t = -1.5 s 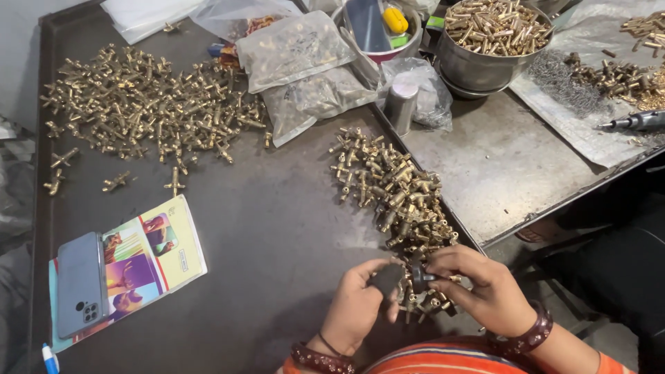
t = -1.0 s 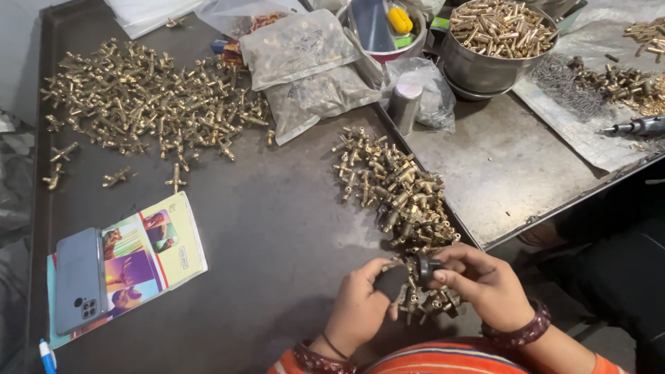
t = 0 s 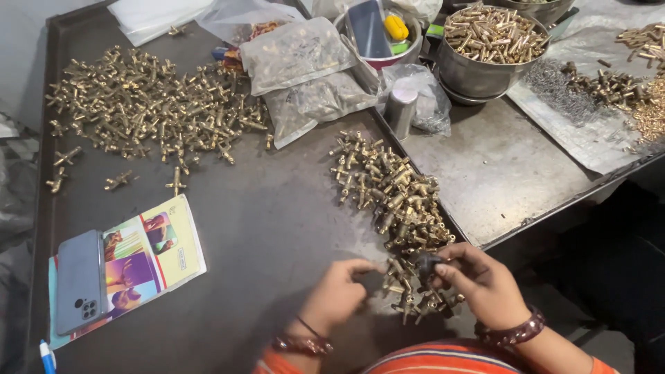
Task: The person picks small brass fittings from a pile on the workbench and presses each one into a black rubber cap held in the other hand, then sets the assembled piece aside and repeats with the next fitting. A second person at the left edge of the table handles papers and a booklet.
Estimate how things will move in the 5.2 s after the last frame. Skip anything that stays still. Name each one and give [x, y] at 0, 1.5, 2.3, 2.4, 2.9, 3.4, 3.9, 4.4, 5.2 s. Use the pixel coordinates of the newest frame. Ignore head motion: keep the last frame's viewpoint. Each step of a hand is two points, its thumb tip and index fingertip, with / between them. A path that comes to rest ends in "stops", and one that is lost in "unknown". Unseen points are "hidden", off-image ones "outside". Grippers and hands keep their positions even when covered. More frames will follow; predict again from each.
black round knob tool: [428, 267] [425, 278] [418, 276] [417, 277] [420, 275] [443, 262] [434, 269] [431, 268] [421, 288]
dark flat holder tool: [368, 280] [390, 282] [387, 274] [385, 275] [388, 284] [367, 275] [361, 195] [349, 226] [383, 279]
brass valve fitting: hidden [408, 282] [403, 283] [401, 283] [407, 282] [389, 277] hidden hidden hidden
brass valve fitting: hidden hidden hidden hidden hidden hidden hidden [367, 217] [403, 288]
left hand: [362, 286]/[381, 268] [393, 281]/[402, 270] [390, 270]/[402, 277] [389, 267]/[403, 277] [390, 285]/[403, 264] [367, 280]/[381, 266] [358, 198]/[356, 181] [353, 229]/[354, 217] [390, 269]/[401, 271]
right hand: [444, 270]/[438, 259] [442, 281]/[436, 266] [436, 289]/[436, 272] [439, 289]/[433, 277] [438, 284]/[436, 272] [456, 260]/[452, 254] [447, 268]/[443, 260] [447, 270]/[443, 259] [438, 292]/[432, 278]

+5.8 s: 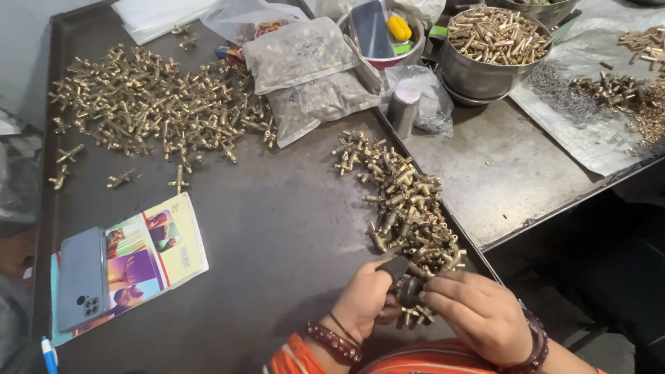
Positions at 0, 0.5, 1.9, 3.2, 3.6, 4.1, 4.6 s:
black round knob tool: [410, 291] [430, 299] [432, 274] [427, 282] [430, 284] [421, 280] [418, 283]
dark flat holder tool: [392, 270] [413, 300] [367, 271] [392, 297] [395, 299] [388, 283] [386, 279]
brass valve fitting: hidden hidden [374, 252] [410, 283] [416, 286] [408, 285] [402, 282]
left hand: [399, 264]/[414, 271] [419, 297]/[423, 272] [369, 268]/[375, 236] [381, 296]/[404, 270] [395, 294]/[411, 272] [392, 284]/[405, 272] [389, 280]/[400, 286]
right hand: [437, 305]/[427, 291] [440, 289]/[430, 292] [446, 274]/[440, 273] [440, 288]/[433, 276] [443, 289]/[437, 279] [438, 292]/[437, 274] [441, 293]/[435, 280]

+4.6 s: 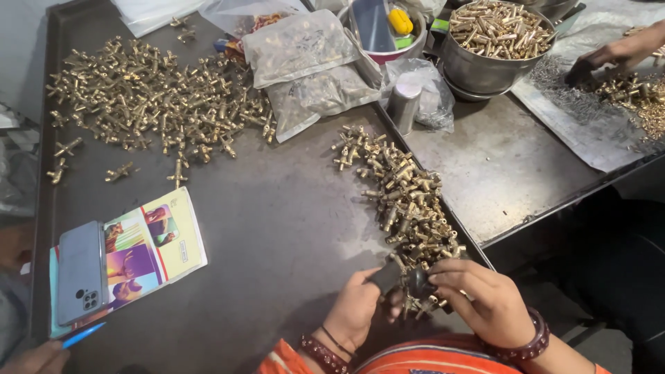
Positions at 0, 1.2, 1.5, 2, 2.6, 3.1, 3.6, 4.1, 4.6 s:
black round knob tool: [418, 282] [431, 267] [431, 268] [432, 269] [439, 268] [426, 270] [435, 275] [433, 275] [425, 272]
dark flat holder tool: [386, 277] [334, 237] [359, 262] [270, 170] [369, 229] [369, 267] [391, 293] [395, 299] [389, 285]
brass valve fitting: [402, 280] [335, 224] [359, 246] hidden hidden hidden hidden hidden hidden
brass valve fitting: hidden hidden hidden hidden hidden [388, 248] [414, 275] [415, 278] [409, 278]
left hand: [388, 278]/[400, 284] [341, 227]/[339, 212] [359, 259]/[365, 234] [273, 169]/[259, 139] [365, 234]/[370, 220] [364, 268]/[374, 247] [377, 296]/[401, 268] [392, 299]/[406, 271] [393, 283]/[400, 275]
right hand: [441, 292]/[436, 279] [451, 274]/[446, 262] [450, 277]/[447, 263] [453, 278]/[449, 265] [457, 277]/[453, 264] [447, 279]/[442, 266] stops

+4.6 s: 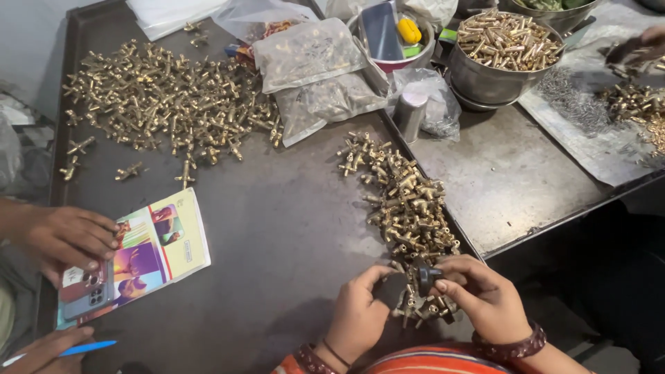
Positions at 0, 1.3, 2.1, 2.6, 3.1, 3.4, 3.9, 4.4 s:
black round knob tool: [427, 279] [428, 287] [422, 284] [427, 287] [440, 280] [436, 284] [440, 267] [444, 282]
dark flat holder tool: [390, 290] [392, 302] [383, 283] [385, 293] [308, 207] [370, 204] [376, 260] [411, 302]
brass valve fitting: [410, 285] [407, 283] [404, 285] [410, 284] [324, 182] hidden hidden hidden
brass valve fitting: hidden hidden hidden hidden hidden hidden [397, 250] [426, 283]
left hand: [394, 288]/[401, 280] [397, 290]/[403, 265] [383, 289]/[401, 280] [395, 288]/[405, 271] [303, 213]/[316, 201] [364, 209]/[377, 185] [375, 252]/[384, 233] [399, 305]/[424, 274]
right hand: [446, 285]/[440, 272] [448, 288]/[440, 279] [444, 297]/[436, 284] [443, 295]/[439, 285] [456, 283]/[451, 277] [452, 285]/[447, 277] [458, 273]/[452, 262] [462, 287]/[455, 277]

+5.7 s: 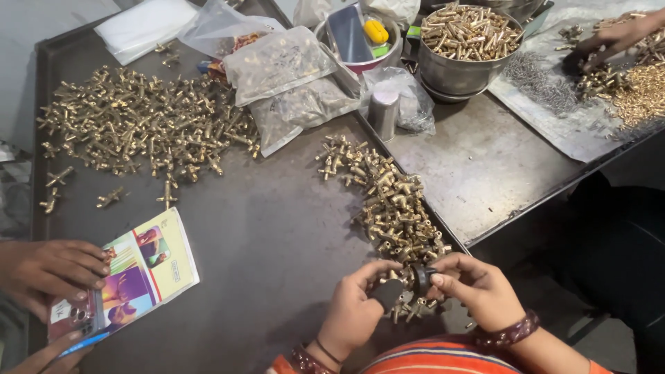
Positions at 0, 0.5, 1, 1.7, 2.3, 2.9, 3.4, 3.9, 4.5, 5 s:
black round knob tool: [421, 279] [430, 277] [429, 276] [434, 267] [428, 276] [423, 281] [425, 278] [443, 264] [432, 272] [430, 270]
dark flat holder tool: [388, 294] [273, 190] [346, 235] [387, 283] [391, 291] [385, 277] [389, 290] [351, 276] [370, 250] [384, 286]
brass valve fitting: hidden hidden [357, 226] [411, 268] [412, 276] [407, 282] [409, 276] [377, 278] hidden hidden
brass valve fitting: hidden hidden hidden [363, 237] [363, 237] [363, 237] [363, 237] [363, 237] [365, 233] [406, 276]
left hand: [388, 290]/[401, 267] [274, 200]/[272, 173] [342, 239]/[344, 223] [382, 289]/[402, 262] [390, 290]/[400, 269] [386, 270]/[405, 281] [396, 285]/[404, 262] [347, 281]/[366, 265] [365, 255]/[353, 238] [387, 285]/[399, 267]
right hand: [439, 279]/[433, 274] [445, 278]/[439, 272] [444, 279]/[438, 273] [452, 270]/[444, 261] [444, 282]/[438, 272] [445, 295]/[444, 283] [442, 283]/[437, 274] [460, 269]/[454, 259] [450, 276]/[444, 268] [447, 275]/[442, 264]

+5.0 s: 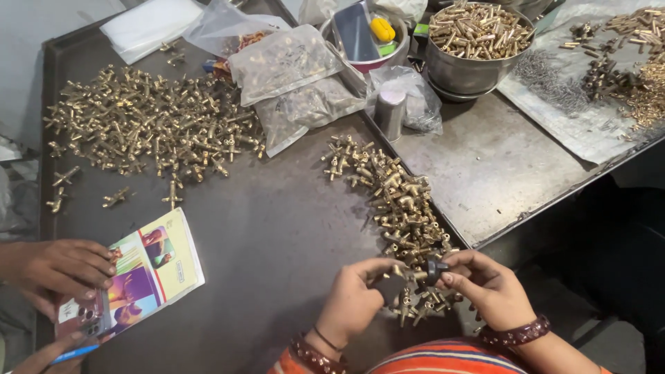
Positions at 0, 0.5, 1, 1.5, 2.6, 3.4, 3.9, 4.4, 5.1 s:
black round knob tool: [434, 271] [432, 276] [434, 278] [430, 280] [423, 288] [423, 290] [426, 289] [431, 289] [423, 290]
dark flat holder tool: [388, 288] [390, 286] [394, 291] [396, 298] [389, 283] [389, 289] [390, 298] [394, 304] [386, 288]
brass valve fitting: [409, 278] [415, 280] [416, 278] [411, 281] [407, 291] [407, 294] [411, 293] [411, 288] [404, 296]
left hand: [391, 286]/[403, 268] [389, 295]/[409, 268] [393, 290]/[406, 264] [396, 296]/[402, 273] [386, 290]/[399, 295] [391, 290]/[405, 286] [395, 292]/[403, 276] [383, 306]/[406, 277] [395, 287]/[401, 297]
right hand: [452, 276]/[446, 265] [449, 282]/[443, 269] [451, 283]/[445, 269] [448, 286]/[440, 273] [443, 301]/[439, 287] [442, 300]/[442, 285] [443, 289]/[438, 286] [445, 292]/[443, 285] [442, 304]/[442, 287]

